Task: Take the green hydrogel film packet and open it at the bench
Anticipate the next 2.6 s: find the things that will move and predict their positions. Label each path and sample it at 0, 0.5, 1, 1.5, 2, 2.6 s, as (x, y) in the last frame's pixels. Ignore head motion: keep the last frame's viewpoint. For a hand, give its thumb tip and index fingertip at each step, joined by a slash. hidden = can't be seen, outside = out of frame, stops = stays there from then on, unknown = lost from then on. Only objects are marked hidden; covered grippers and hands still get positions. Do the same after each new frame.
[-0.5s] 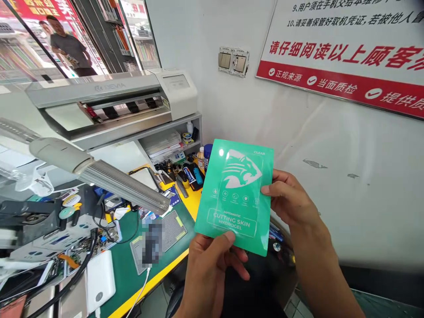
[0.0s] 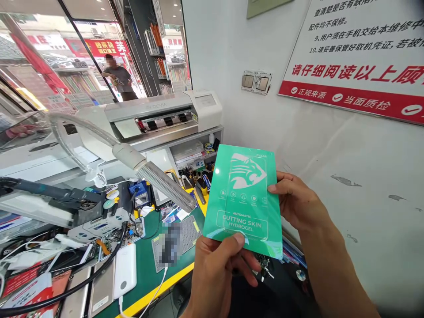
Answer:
green hydrogel film packet: (244, 200) (212, 190) hidden hidden hidden hidden
left hand: (246, 233)/(252, 241) (214, 238)/(224, 244) unknown
right hand: (268, 189)/(260, 184) (237, 169)/(231, 168) unknown

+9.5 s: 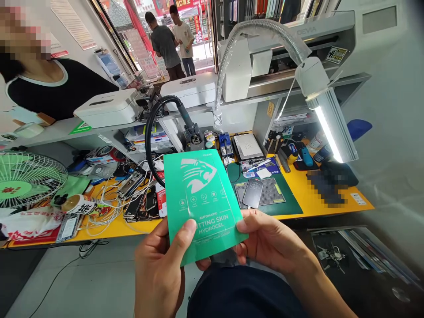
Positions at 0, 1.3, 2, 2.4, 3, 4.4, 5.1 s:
green hydrogel film packet: (202, 204) (203, 209) (201, 210) (196, 206) (185, 199) (165, 191) (170, 193)
left hand: (198, 218)/(194, 218) (193, 229)/(195, 231) (190, 224)/(195, 234) (188, 224)/(196, 228) (182, 224)/(190, 224) (180, 222)/(181, 220) (176, 220)/(176, 218)
right hand: (236, 227)/(215, 220) (234, 240)/(228, 243) (226, 232)/(228, 235) (221, 226)/(223, 228) (216, 223)/(222, 205) (218, 223)/(209, 223) (233, 205)/(230, 211)

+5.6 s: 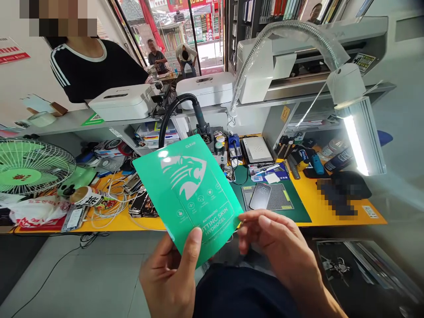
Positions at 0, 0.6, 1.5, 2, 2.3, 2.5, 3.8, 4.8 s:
left hand: (198, 227)/(194, 223) (206, 234)/(203, 231) (203, 228)/(199, 225) (200, 226)/(199, 225) (202, 229)/(199, 224) (205, 230)/(203, 227) (191, 229)/(186, 217) (191, 222)/(196, 221)
right hand: (258, 217)/(242, 219) (238, 220)/(239, 236) (239, 224)/(245, 234) (240, 222)/(245, 231) (241, 224)/(245, 234) (242, 227)/(248, 235) (241, 225)/(249, 238) (227, 219)/(229, 222)

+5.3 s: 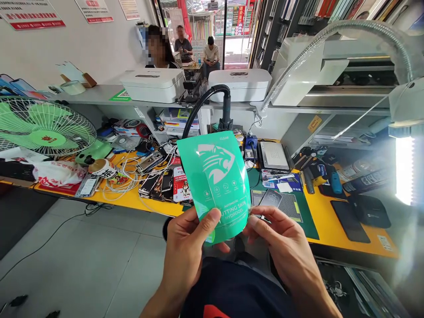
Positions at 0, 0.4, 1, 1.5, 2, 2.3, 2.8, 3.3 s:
right hand: (250, 216)/(248, 214) (246, 218)/(247, 211) (247, 221)/(243, 210) (245, 225)/(239, 217) (243, 226)/(236, 219) (243, 225)/(237, 218) (240, 227)/(234, 221) (241, 231)/(237, 219)

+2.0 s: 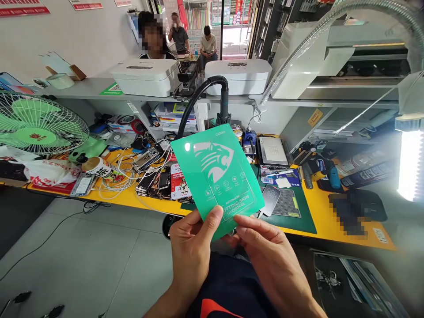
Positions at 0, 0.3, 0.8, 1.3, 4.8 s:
green hydrogel film packet: (218, 180) (219, 182) (221, 189) (220, 189) (236, 221)
left hand: (221, 208)/(225, 211) (220, 204)/(224, 209) (220, 207)/(220, 204) (219, 207)/(217, 205) (243, 234)/(240, 226)
right hand: (242, 227)/(235, 220) (242, 227)/(235, 218) (239, 228)/(233, 221) (240, 231)/(235, 220) (305, 241)/(306, 236)

